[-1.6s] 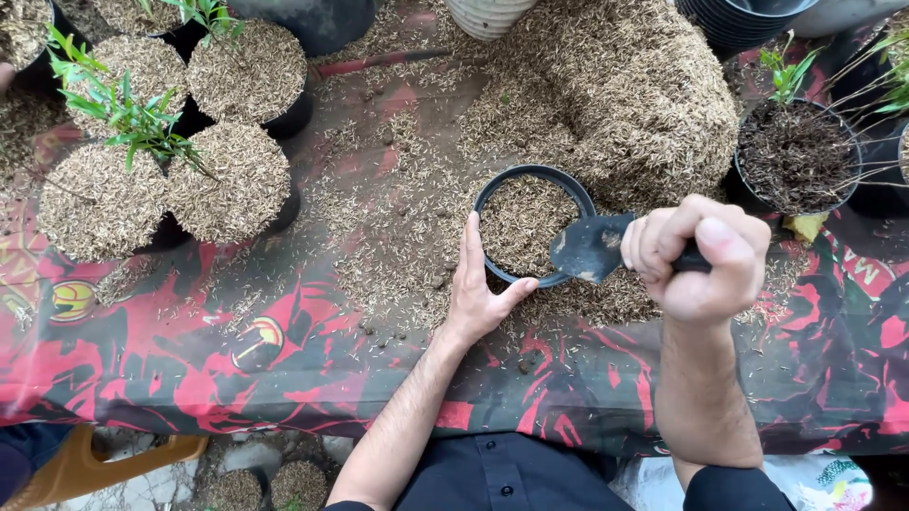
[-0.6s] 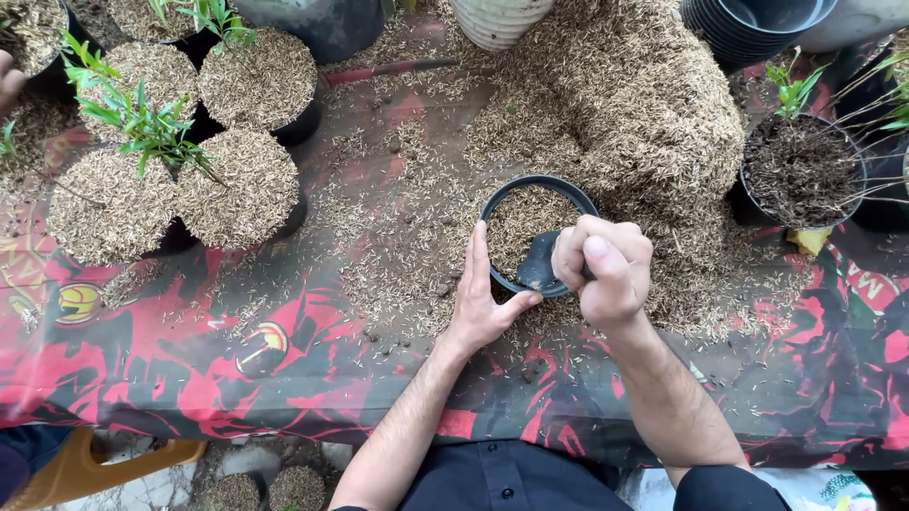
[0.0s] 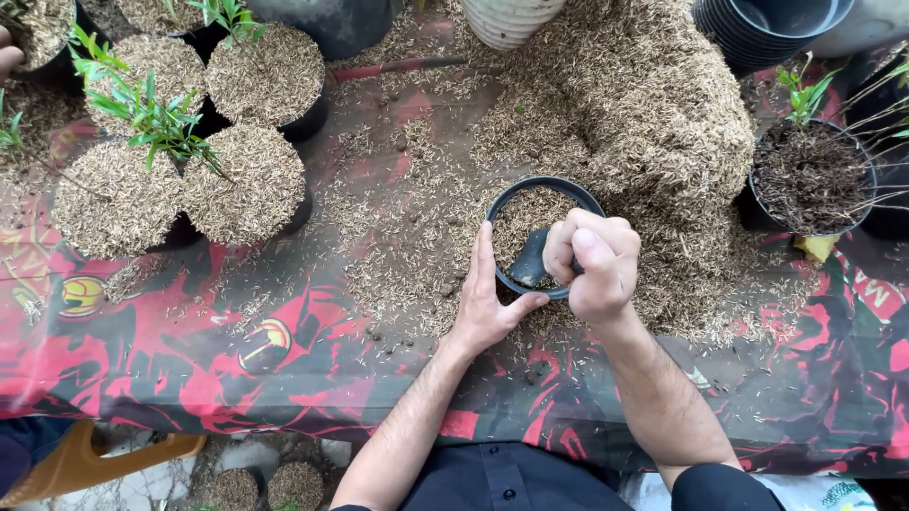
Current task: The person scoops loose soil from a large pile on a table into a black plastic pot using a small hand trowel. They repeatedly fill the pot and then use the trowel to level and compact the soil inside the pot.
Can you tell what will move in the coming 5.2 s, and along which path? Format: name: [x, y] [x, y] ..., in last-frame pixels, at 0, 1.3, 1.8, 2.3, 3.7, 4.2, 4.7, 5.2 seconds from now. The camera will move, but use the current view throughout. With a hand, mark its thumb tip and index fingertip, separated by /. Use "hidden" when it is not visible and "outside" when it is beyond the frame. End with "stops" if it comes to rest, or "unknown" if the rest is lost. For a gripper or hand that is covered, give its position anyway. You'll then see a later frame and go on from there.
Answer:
small black hand trowel: [547, 254] [549, 226] [541, 209] [566, 210] [576, 236] [578, 239] [583, 238] [561, 279]
left hand: [548, 300]/[483, 218] [548, 299]/[482, 220] [548, 298]/[482, 218] [547, 299]/[482, 220] [547, 299]/[482, 220] [547, 298]/[482, 219] [546, 301]/[484, 222] [533, 294]/[563, 299]
right hand: [576, 226]/[566, 270] [599, 186]/[583, 229] [567, 181]/[562, 223] [609, 177]/[599, 216] [628, 216]/[610, 249] [619, 207]/[604, 248] [635, 198]/[618, 242] [582, 350]/[576, 350]

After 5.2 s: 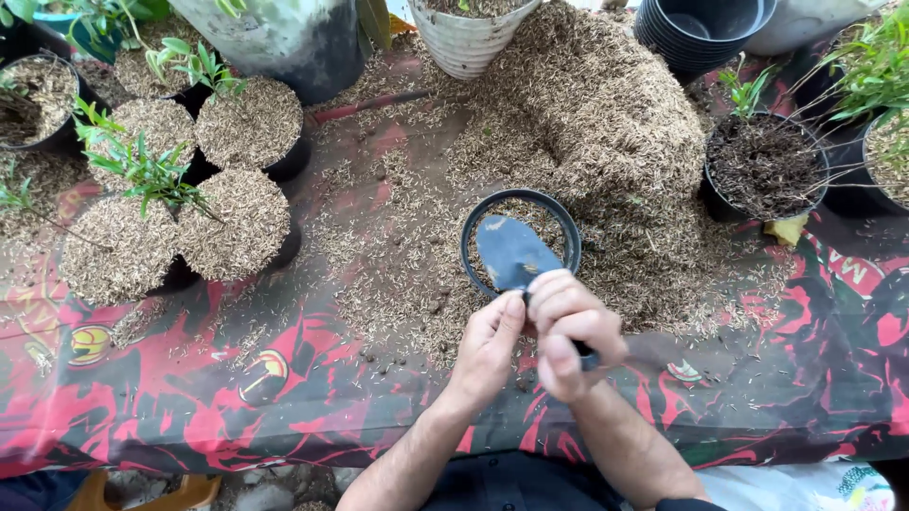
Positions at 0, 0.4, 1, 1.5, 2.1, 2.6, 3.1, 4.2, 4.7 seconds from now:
small black hand trowel: [530, 280] [440, 232] [431, 200] [462, 186] [459, 221] [427, 212] [474, 163] [460, 212] [453, 194]
left hand: [509, 298]/[540, 301] [434, 255]/[446, 256] [446, 218]/[424, 221] [472, 203]/[463, 207] [449, 248]/[445, 240] [433, 238]/[424, 247] [482, 181]/[468, 192] [440, 241]/[441, 220] [456, 214]/[442, 214]
right hand: [545, 340]/[544, 343] [530, 305]/[529, 308] [545, 273]/[557, 265] [552, 275]/[563, 261] [552, 275]/[585, 233] stops

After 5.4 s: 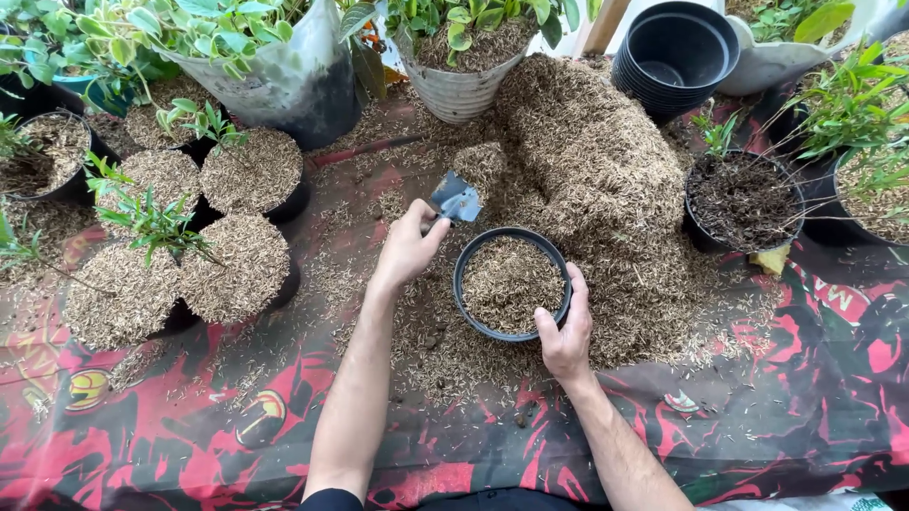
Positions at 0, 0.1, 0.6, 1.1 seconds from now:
small black hand trowel: [447, 207] [442, 207] [431, 236] [476, 215]
left hand: [449, 225]/[441, 223] [437, 232]/[430, 225] [423, 264]/[412, 259] [478, 231]/[467, 233]

